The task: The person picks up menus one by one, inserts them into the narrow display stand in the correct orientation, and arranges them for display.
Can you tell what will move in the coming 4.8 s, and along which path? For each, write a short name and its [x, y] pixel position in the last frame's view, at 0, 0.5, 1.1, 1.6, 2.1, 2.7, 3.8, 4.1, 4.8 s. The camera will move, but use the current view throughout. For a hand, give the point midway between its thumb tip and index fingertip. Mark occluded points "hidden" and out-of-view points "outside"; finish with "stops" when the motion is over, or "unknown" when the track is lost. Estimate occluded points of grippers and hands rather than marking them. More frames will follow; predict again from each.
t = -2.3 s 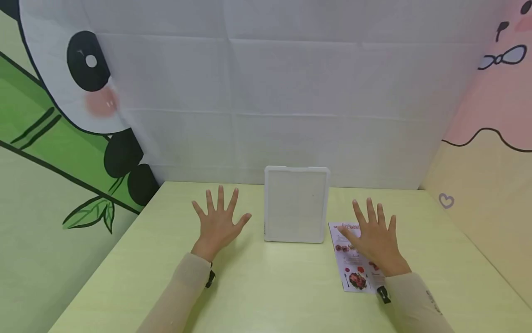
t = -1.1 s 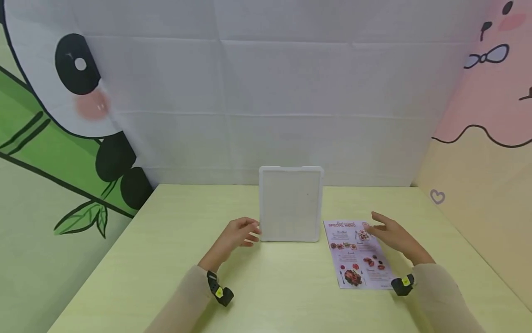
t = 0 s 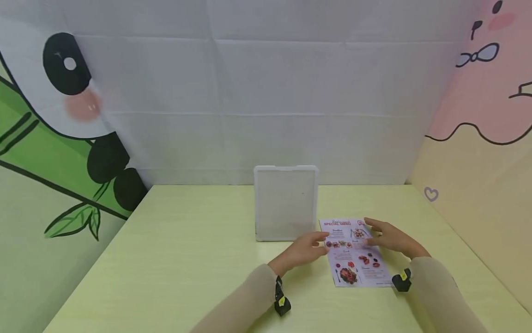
printed paper menu: [355, 253] [355, 253] [354, 253] [354, 251] [356, 254] [355, 251] [329, 231] [322, 227] [307, 209]
left hand: [321, 241] [327, 241] [324, 244] [319, 241] [321, 238] [321, 238] [299, 225] [292, 220] [278, 203]
right hand: [354, 230] [355, 233] [354, 235] [358, 241] [357, 242] [354, 240] [339, 227] [333, 223] [320, 212]

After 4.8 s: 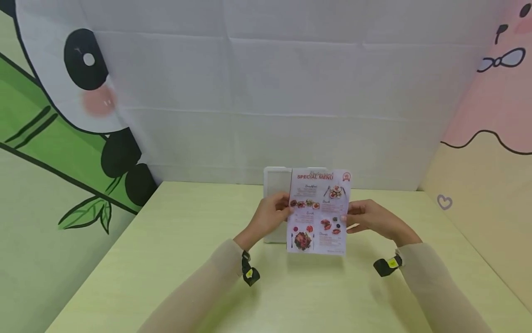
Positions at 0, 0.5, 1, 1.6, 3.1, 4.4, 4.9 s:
printed paper menu: [318, 212] [313, 190] [308, 175] [307, 154] [296, 126] [291, 131] [291, 135]
left hand: [288, 204] [280, 188] [274, 174] [272, 161] [264, 138] [262, 144] [261, 148]
right hand: [330, 216] [325, 197] [321, 184] [320, 169] [316, 133] [311, 137] [309, 143]

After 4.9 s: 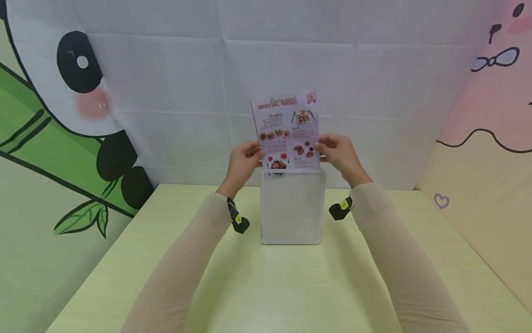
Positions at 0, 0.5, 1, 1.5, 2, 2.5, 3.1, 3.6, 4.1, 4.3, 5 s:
printed paper menu: [288, 136] [292, 142] [294, 146] [293, 149] [293, 155] [293, 156] [294, 157] [295, 161] stops
right hand: [306, 144] [309, 150] stops

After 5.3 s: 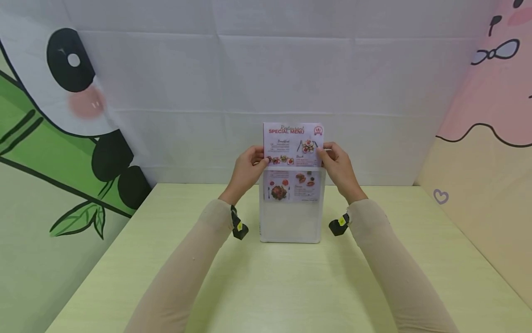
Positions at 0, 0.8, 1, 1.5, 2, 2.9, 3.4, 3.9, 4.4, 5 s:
printed paper menu: [293, 164] [293, 166] [293, 167] [293, 169] [293, 171] [292, 175] [292, 176] [293, 177] stops

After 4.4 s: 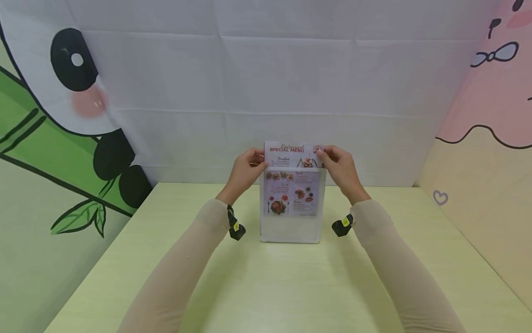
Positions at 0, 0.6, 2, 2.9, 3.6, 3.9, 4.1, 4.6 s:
printed paper menu: [293, 179] [293, 181] [293, 187] [293, 191] [292, 194] [292, 196] stops
right hand: [310, 152] [311, 151] [311, 154] [311, 157] [310, 160] [310, 162] stops

